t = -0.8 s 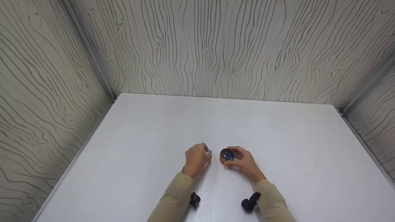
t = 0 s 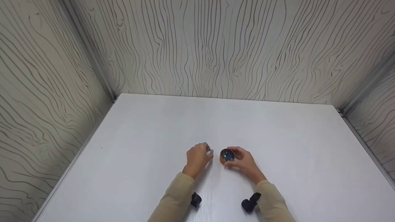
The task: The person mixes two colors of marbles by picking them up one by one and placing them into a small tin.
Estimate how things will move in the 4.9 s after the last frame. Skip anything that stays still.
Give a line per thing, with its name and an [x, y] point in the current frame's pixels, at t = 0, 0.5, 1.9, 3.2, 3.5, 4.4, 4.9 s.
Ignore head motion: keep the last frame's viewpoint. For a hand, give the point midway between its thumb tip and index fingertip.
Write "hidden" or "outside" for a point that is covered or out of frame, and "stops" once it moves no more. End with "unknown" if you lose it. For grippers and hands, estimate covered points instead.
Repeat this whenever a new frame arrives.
pale glass marble: [212, 151] [215, 151] [221, 153] hidden hidden hidden hidden
left hand: [216, 157] [219, 157] [226, 158] [222, 156] [221, 156] [215, 156] [213, 155]

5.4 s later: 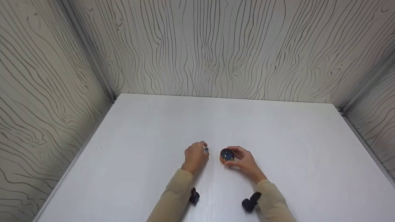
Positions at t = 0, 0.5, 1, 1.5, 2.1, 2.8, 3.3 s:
dark blue marble: [207, 149] [206, 149] [207, 149] [209, 150] [214, 151] [224, 150] hidden
left hand: [212, 154] [211, 155] [211, 155] [214, 156] [219, 156] [228, 156] [232, 158]

